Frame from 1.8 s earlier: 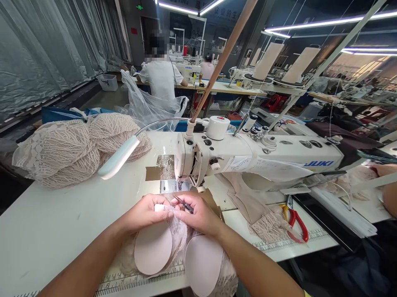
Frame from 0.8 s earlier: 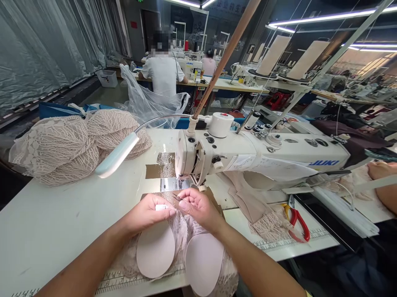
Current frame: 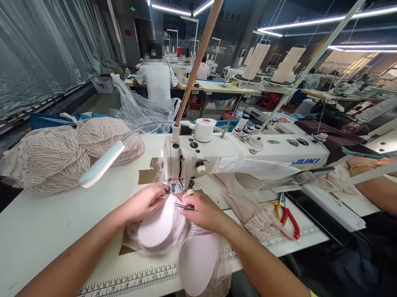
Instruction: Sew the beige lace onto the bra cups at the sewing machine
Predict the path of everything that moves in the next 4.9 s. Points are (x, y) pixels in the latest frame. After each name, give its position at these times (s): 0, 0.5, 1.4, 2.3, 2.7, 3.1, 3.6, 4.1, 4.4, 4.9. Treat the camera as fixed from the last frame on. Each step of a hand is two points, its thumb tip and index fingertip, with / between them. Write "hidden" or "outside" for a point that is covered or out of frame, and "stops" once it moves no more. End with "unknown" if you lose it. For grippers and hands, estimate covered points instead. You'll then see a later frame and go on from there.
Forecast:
padded bra cup with beige lace: (156, 224) (161, 217) (158, 205) (152, 198) (151, 194) (150, 193) (150, 192) (149, 191) (148, 191) (118, 206)
padded bra cup with beige lace: (199, 262) (199, 262) (199, 262) (199, 262) (199, 262) (199, 262) (199, 262) (199, 262) (199, 262) (198, 246)
small metal thread snips: (185, 206) (183, 208) (177, 207) (175, 214) (177, 208) (176, 208) (176, 209) (175, 209) (176, 206) (217, 237)
left hand: (166, 199)/(164, 204) (166, 217)/(170, 206) (159, 207)/(172, 196) (157, 203)/(171, 193) (156, 202)/(171, 192) (165, 209)/(176, 206) (168, 207)/(177, 199) (168, 205)/(176, 199) (168, 203)/(175, 196) unknown
right hand: (180, 209)/(191, 215) (179, 210)/(189, 215) (180, 211)/(177, 204) (183, 214)/(174, 208) (184, 208)/(175, 198) (183, 209)/(173, 200) (182, 209)/(174, 198) (182, 210)/(174, 201) (184, 208)/(175, 199) (212, 242)/(217, 245)

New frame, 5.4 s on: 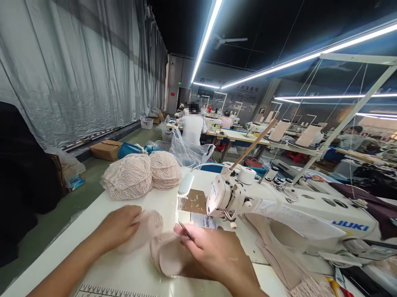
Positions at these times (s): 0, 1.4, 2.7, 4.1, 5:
small metal thread snips: (186, 232) (292, 272) hidden (218, 276) (245, 258)
beige lace cup with mesh lining: hidden hidden outside (159, 249) (181, 254)
beige lace cup with mesh lining: (307, 285) (299, 286) outside outside (105, 238)
left hand: (135, 219)/(135, 221) (204, 265)/(204, 245) (304, 280)/(291, 276) (185, 291)/(185, 283) (153, 237)/(157, 217)
right hand: (185, 234)/(178, 238) (294, 273)/(294, 274) outside (225, 284)/(209, 280) (241, 265)/(234, 256)

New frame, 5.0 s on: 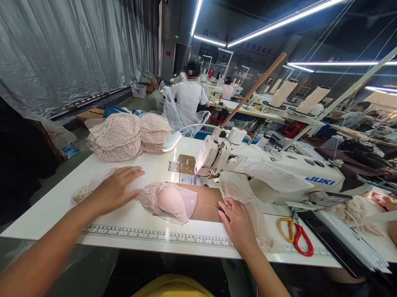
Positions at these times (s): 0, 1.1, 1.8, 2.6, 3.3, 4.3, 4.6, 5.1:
small metal thread snips: (225, 206) (234, 217) stops
beige lace cup with mesh lining: (169, 202) (339, 255) (190, 273) (181, 246) (182, 258) (195, 229) (183, 256) (180, 249)
left hand: (143, 189)/(146, 175) (169, 249)/(177, 222) (177, 289)/(190, 254) (175, 221)/(180, 234) (179, 234)/(182, 253) (179, 264)/(169, 278) (171, 253)/(175, 214) (179, 249)/(179, 246)
right hand: (219, 210)/(215, 205) (271, 254)/(258, 246) (195, 259)/(200, 260) unknown

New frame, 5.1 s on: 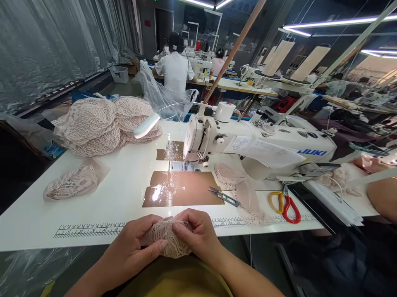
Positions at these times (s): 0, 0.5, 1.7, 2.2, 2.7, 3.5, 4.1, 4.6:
beige lace cup with mesh lining: (170, 238) (172, 238) (144, 179) (165, 173) (170, 177) (170, 168) (154, 172) (105, 181)
left hand: (166, 240)/(168, 236) (172, 225)/(167, 234) (140, 170)/(136, 170) (184, 180)/(181, 189) (185, 176)/(189, 174) (181, 170)/(188, 168) (166, 173)/(169, 165) (63, 189)/(64, 190)
right hand: (174, 225)/(178, 233) (176, 225)/(180, 232) (206, 186)/(203, 187) (192, 183)/(187, 185) (193, 180)/(186, 177) (194, 181)/(185, 174) (193, 178)/(185, 172) (192, 179)/(185, 175)

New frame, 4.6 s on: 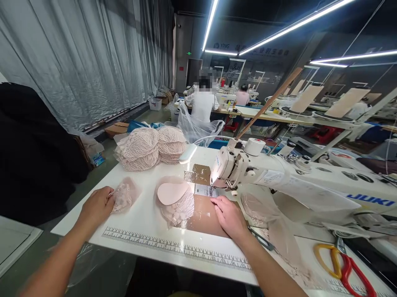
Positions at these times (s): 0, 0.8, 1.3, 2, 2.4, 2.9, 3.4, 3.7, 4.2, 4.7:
beige lace cup with mesh lining: (122, 197) (179, 272) (206, 241) (213, 274) (209, 262) (209, 255) (204, 243) (200, 236) (217, 240) (202, 261)
left hand: (114, 194)/(114, 196) (167, 241)/(168, 243) (174, 244)/(176, 204) (189, 271)/(202, 227) (196, 279)/(197, 275) (198, 251)/(194, 226) (182, 230)/(186, 213) (199, 237)/(199, 219) (175, 245)/(172, 238) (208, 264)/(210, 252)
right hand: (219, 206)/(210, 201) (192, 265)/(180, 253) (213, 267)/(210, 266) (208, 263)/(207, 272) (223, 256)/(231, 249) (232, 236)/(222, 248) (222, 239)/(226, 250) (221, 238)/(214, 234) (227, 237)/(231, 240) (210, 247)/(215, 256)

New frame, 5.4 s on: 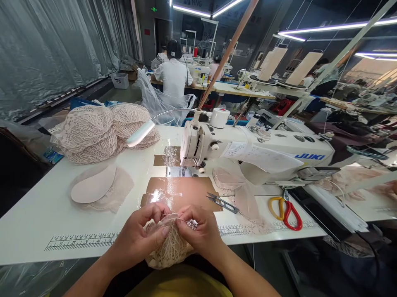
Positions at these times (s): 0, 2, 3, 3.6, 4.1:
beige lace cup with mesh lining: (169, 242) (163, 179) (164, 175) (164, 177) (165, 205)
left hand: (166, 227)/(157, 226) (185, 185)/(187, 196) (179, 179)/(185, 177) (167, 184)/(179, 180) (172, 180)/(175, 176)
right hand: (178, 221)/(183, 230) (194, 185)/(186, 188) (192, 185)/(184, 180) (191, 186)/(182, 182) (191, 192)/(181, 190)

